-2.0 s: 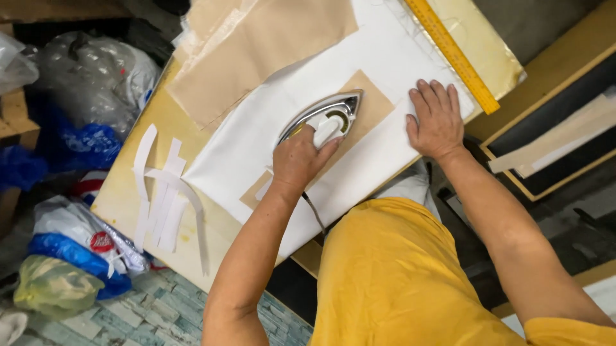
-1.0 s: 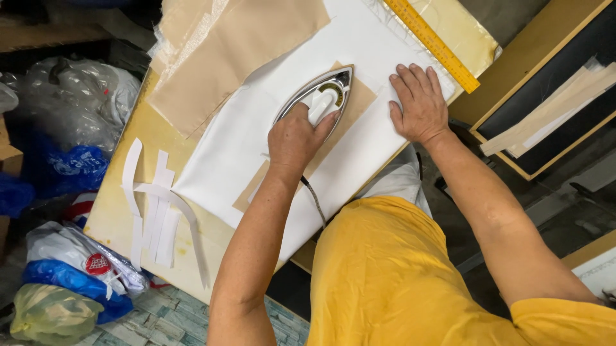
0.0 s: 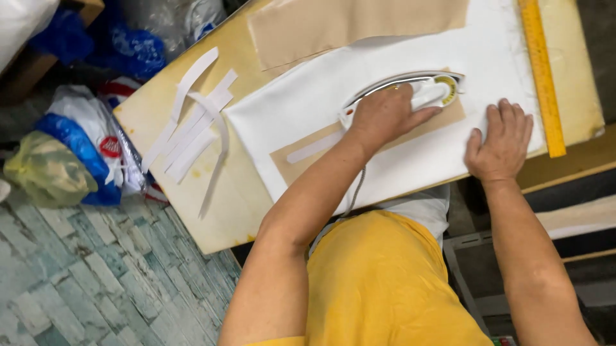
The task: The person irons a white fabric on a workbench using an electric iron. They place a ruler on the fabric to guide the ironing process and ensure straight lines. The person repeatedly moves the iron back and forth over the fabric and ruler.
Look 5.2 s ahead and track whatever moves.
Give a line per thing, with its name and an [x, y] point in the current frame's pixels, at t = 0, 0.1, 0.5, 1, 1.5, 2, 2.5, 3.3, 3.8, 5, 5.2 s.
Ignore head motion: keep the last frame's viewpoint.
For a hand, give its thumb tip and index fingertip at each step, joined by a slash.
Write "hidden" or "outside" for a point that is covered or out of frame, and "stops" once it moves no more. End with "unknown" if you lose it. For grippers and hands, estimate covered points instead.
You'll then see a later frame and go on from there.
yellow ruler: [542, 73] [542, 73] [542, 73] [542, 73] [542, 73] [542, 73] [542, 73] [544, 49] [578, 114] [566, 92] [599, 121]
left hand: [439, 110]/[406, 102] [439, 109]/[405, 104] [438, 108]/[406, 100] [436, 106]/[403, 103] [435, 106]/[404, 104] [435, 104]/[405, 101] [438, 105]/[405, 100] [443, 101]/[405, 100] [444, 99]/[406, 101] [438, 119]/[400, 122] [451, 115]/[411, 119]
right hand: [476, 130]/[492, 107] [476, 129]/[491, 107] [475, 128]/[492, 105] [474, 127]/[490, 103] [475, 127]/[491, 104] [475, 127]/[491, 104] [478, 128]/[493, 104] [548, 104]/[569, 80] [586, 152]/[588, 147] [576, 120]/[588, 101] [601, 144]/outside

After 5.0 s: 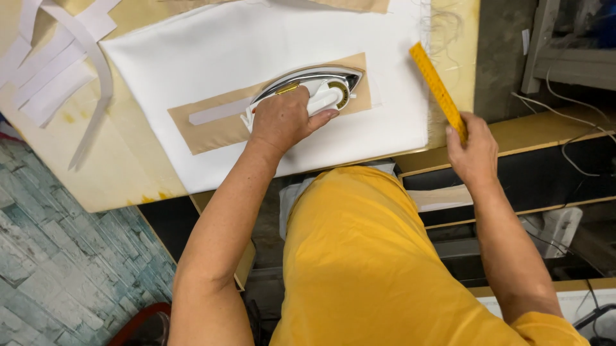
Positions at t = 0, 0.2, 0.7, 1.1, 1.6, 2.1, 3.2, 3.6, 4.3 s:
white and chrome electric iron: [301, 93] [315, 88] [322, 90] [321, 95] [320, 94] [314, 91] [273, 104] [278, 101] [305, 88]
yellow ruler: [447, 104] [462, 134] [432, 87] [424, 80] [424, 74] [428, 68] [430, 66] [427, 54] [429, 58]
left hand: [334, 113]/[302, 107] [346, 111]/[313, 106] [361, 104]/[330, 96] [361, 99]/[336, 94] [366, 96]/[336, 93] [358, 97]/[335, 92] [307, 117]/[276, 118] [313, 116]/[281, 116] [344, 102]/[308, 103]
right hand: [448, 130]/[460, 115] [460, 153]/[473, 140] [437, 105]/[445, 84] [430, 100]/[438, 79] [430, 91]/[438, 74] [435, 85]/[441, 74] [434, 74]/[438, 59] [430, 65]/[435, 48] [422, 65]/[429, 52]

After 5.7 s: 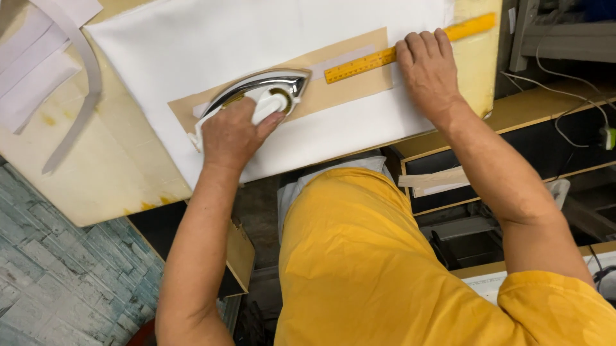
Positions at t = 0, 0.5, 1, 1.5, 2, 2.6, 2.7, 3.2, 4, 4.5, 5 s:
white and chrome electric iron: [252, 102] [236, 104] [234, 106] [234, 108] [235, 107] [234, 106] [233, 107] [208, 115] [207, 115] [211, 120] [206, 122]
yellow ruler: [410, 49] [404, 46] [402, 44] [400, 42] [398, 53] [391, 47] [390, 45] [386, 53] [370, 63] [370, 61] [360, 63]
left hand: [283, 115]/[249, 120] [262, 121]/[229, 130] [263, 120]/[229, 130] [263, 120]/[229, 130] [265, 119]/[231, 129] [268, 117]/[234, 123] [267, 118]/[233, 124] [238, 126]/[205, 135] [238, 127]/[206, 133] [238, 127]/[206, 133] [231, 135]/[200, 140]
right hand: [412, 52]/[403, 41] [365, 85]/[378, 52] [368, 79]/[379, 46] [367, 78]/[378, 45] [365, 88]/[375, 55] [359, 79]/[369, 46] [359, 80]/[369, 46] [351, 87]/[363, 53] [341, 97]/[351, 65] [337, 91]/[348, 59] [335, 89]/[346, 57]

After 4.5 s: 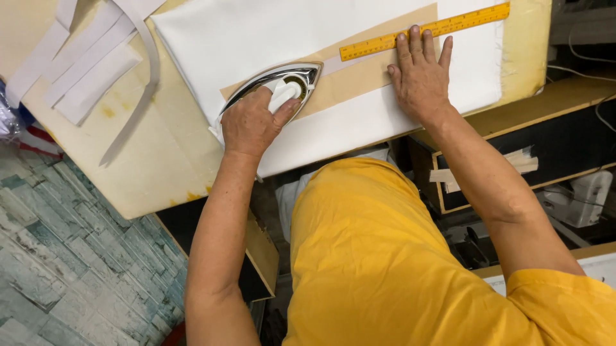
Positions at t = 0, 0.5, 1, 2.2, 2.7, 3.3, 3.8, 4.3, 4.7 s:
white and chrome electric iron: [269, 96] [264, 99] [253, 103] [238, 111] [234, 111] [232, 113] [224, 117] [222, 117] [214, 130]
yellow ruler: [425, 32] [414, 35] [419, 32] [397, 48] [382, 42] [381, 53] [360, 49] [366, 56] [359, 59]
left hand: [296, 102]/[264, 111] [288, 111]/[257, 118] [280, 114]/[248, 123] [262, 121]/[231, 129] [259, 122]/[228, 132] [256, 124]/[226, 131] [246, 128]/[217, 136] [247, 127]/[217, 136] [233, 138]/[208, 146]
right hand: [390, 65]/[401, 33] [388, 63]/[398, 32] [385, 65]/[396, 34] [367, 83]/[373, 52] [350, 78]/[358, 46] [353, 88]/[358, 57] [332, 83]/[337, 53] [339, 92]/[344, 61] [332, 90]/[336, 60]

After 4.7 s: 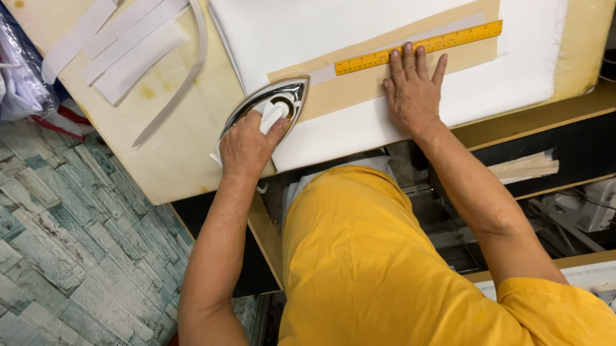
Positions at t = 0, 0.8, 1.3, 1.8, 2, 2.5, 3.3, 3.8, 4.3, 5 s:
white and chrome electric iron: [266, 113] [256, 120] [264, 111] [265, 109] [263, 109] [242, 129] [195, 162] [179, 161] [170, 178] [175, 179]
yellow ruler: [419, 48] [392, 48] [394, 49] [401, 54] [400, 53] [374, 55] [358, 58] [359, 58] [347, 74] [348, 74]
left hand: [286, 122]/[256, 130] [278, 128]/[249, 137] [282, 116]/[253, 124] [282, 115]/[253, 124] [282, 115]/[253, 124] [264, 134]/[241, 143] [206, 186]/[195, 181] [173, 191]/[159, 179] [177, 197]/[159, 193] [174, 199]/[162, 193]
right hand: [385, 79]/[393, 48] [360, 80]/[366, 50] [362, 79]/[367, 50] [369, 89]/[374, 59] [369, 89]/[374, 59] [344, 87]/[349, 58] [331, 88]/[335, 60] [332, 92]/[335, 62] [321, 106]/[324, 76] [324, 107]/[327, 77]

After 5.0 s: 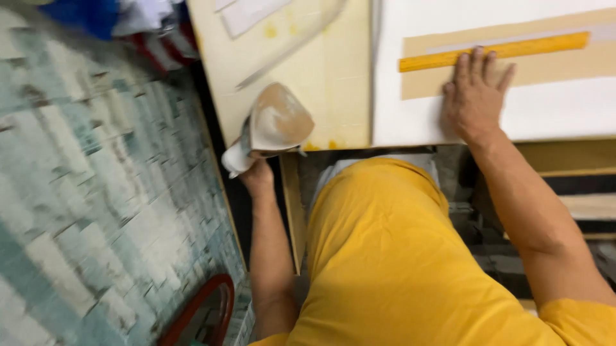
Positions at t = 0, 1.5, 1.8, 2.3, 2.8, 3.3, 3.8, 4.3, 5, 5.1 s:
yellow ruler: [494, 52] [506, 31] [520, 29] outside outside stops
beige fabric piece with white strip: [525, 52] [525, 52] [525, 52] [525, 52] [525, 52] [525, 52] [525, 52] [529, 53] [550, 48] [543, 48]
left hand: [253, 151]/[243, 141] [416, 113]/[421, 85] [418, 114]/[424, 86] [429, 105]/[433, 84] [475, 113]/[473, 94] [464, 123]/[464, 106] [430, 89]/[423, 72] [435, 73]/[420, 80] [432, 79]/[415, 52] [431, 75]/[420, 49]
right hand: [448, 85]/[462, 53] [465, 63]/[478, 30] [481, 61]/[499, 26] outside outside outside outside outside outside outside

